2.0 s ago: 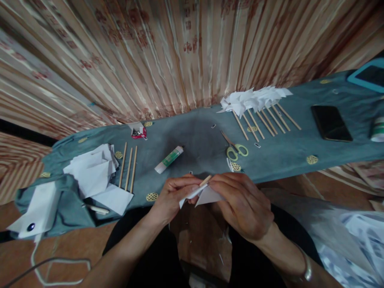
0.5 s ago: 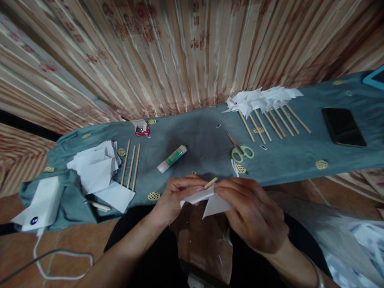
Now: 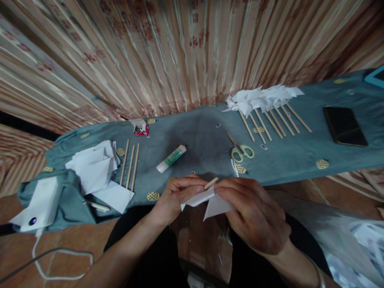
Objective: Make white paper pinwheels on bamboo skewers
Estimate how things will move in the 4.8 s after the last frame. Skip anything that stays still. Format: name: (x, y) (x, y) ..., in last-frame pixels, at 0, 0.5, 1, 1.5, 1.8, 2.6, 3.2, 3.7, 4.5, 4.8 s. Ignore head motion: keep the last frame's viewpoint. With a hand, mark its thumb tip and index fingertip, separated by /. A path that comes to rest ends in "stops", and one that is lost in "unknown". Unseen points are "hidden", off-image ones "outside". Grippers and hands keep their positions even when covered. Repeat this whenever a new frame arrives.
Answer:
bamboo skewer: (200, 191) (200, 191) (201, 189) (202, 191) (202, 191) (202, 190) (202, 191) (202, 191) (192, 186) (195, 188)
left hand: (206, 188)/(211, 187) (206, 189)/(212, 190) (206, 188)/(212, 188) (207, 189)/(213, 189) (207, 190)/(213, 190) (209, 189)/(213, 193) (210, 191)/(214, 191) (209, 188)/(215, 187) (204, 177)/(205, 180) (205, 176)/(206, 176)
right hand: (229, 198)/(217, 191) (229, 193)/(219, 191) (229, 194)/(219, 188) (231, 196)/(220, 190) (232, 197)/(221, 190) (232, 196)/(222, 190) (231, 196)/(221, 191) (229, 193)/(222, 190) (225, 194)/(213, 193) (224, 190)/(213, 188)

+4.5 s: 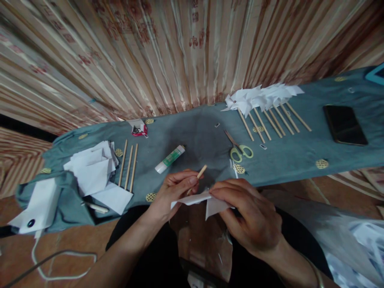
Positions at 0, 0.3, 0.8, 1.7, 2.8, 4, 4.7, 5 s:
white paper pinwheel: (207, 199) (205, 194) (206, 191) (210, 196) (213, 193) (197, 172) (193, 181) (193, 184)
bamboo skewer: (190, 188) (193, 191) (192, 193) (196, 192) (199, 191) (186, 211) (195, 224) (193, 229)
left hand: (201, 179)/(202, 181) (203, 178)/(204, 177) (204, 179)/(206, 177) (203, 185)/(210, 189) (203, 187)/(208, 188) (198, 181)/(198, 184) (198, 201)/(196, 200) (197, 202)/(197, 207)
right hand: (222, 196)/(210, 196) (221, 193)/(210, 190) (223, 189)/(211, 185) (224, 192)/(213, 189) (225, 190)/(217, 188) (197, 178)/(201, 169) (194, 184)/(198, 177) (196, 185)/(198, 179)

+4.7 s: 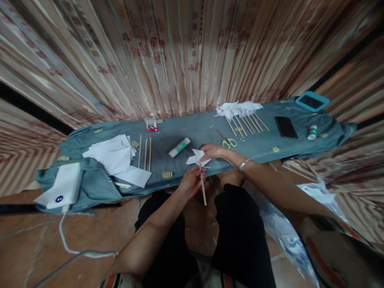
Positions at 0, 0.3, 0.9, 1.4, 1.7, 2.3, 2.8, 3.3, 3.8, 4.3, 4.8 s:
white paper pinwheel: (199, 159) (199, 162) (199, 164) (199, 164) (199, 164) (198, 164) (197, 161) (189, 148) (194, 141) (199, 132) (200, 134)
bamboo skewer: (203, 185) (201, 191) (202, 191) (202, 192) (204, 190) (206, 191) (199, 188) (193, 175) (198, 167) (202, 158) (201, 160)
left hand: (204, 171)/(203, 168) (202, 174)/(204, 175) (203, 176)/(206, 178) (202, 176)/(206, 179) (204, 176)/(206, 178) (205, 175)/(207, 178) (201, 173)/(203, 175) (196, 160)/(197, 164) (201, 155)/(200, 158) (204, 155)/(202, 154) (205, 161)/(203, 159)
right hand: (199, 163)/(201, 159) (200, 164)/(201, 160) (201, 165)/(202, 160) (200, 166)/(202, 161) (199, 166)/(202, 161) (198, 166)/(202, 160) (197, 158)/(200, 156) (206, 152)/(205, 153) (203, 158)/(203, 159) (199, 166)/(201, 168) (214, 155)/(212, 150)

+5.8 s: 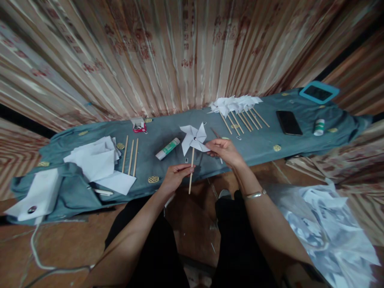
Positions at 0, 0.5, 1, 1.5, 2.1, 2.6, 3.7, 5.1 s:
right hand: (204, 146)/(207, 147) (200, 148)/(201, 157) (214, 134)/(215, 133) (206, 140)/(208, 142) (197, 150)/(200, 152) (205, 143)/(206, 149) (199, 148)/(200, 151) (218, 135)/(218, 136)

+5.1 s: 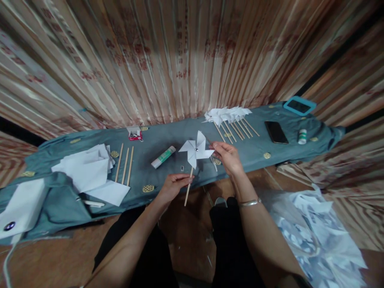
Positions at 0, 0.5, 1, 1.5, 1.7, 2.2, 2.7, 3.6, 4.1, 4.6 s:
white paper pinwheel: (196, 150) (196, 146) (192, 145) (189, 145) (188, 145) (187, 144) (188, 144) (197, 150) (193, 147) (191, 145)
right hand: (213, 144)/(212, 145) (210, 146)/(210, 148) (205, 151)/(205, 152) (198, 156)/(199, 157) (195, 158)/(196, 159) (189, 161)/(190, 162) (206, 149)/(207, 152) (210, 148)/(213, 146) (206, 153)/(208, 151) (198, 158)/(201, 155)

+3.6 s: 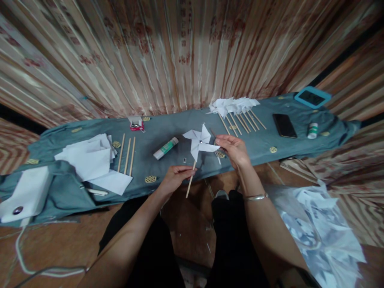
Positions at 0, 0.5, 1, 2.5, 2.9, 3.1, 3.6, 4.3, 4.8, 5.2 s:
white paper pinwheel: (200, 142) (197, 138) (195, 136) (196, 98) (208, 100) (210, 104) (207, 109) stops
bamboo skewer: (193, 171) (191, 168) (191, 166) (199, 127) (217, 119) (219, 120) (217, 125) stops
left hand: (197, 172)/(197, 169) (195, 168)/(195, 166) (197, 166)/(196, 164) (191, 151)/(190, 149) (192, 156)/(192, 154) (189, 157)/(190, 155) (189, 157)/(189, 155) (179, 156)/(181, 161) (108, 174)/(115, 168) (104, 188)/(110, 181)
right hand: (214, 140)/(217, 138) (209, 145)/(212, 143) (201, 149)/(204, 147) (198, 145)/(202, 148) (221, 131)/(223, 130) (223, 132)/(226, 131) (223, 133)/(226, 132) (186, 147)/(189, 141) stops

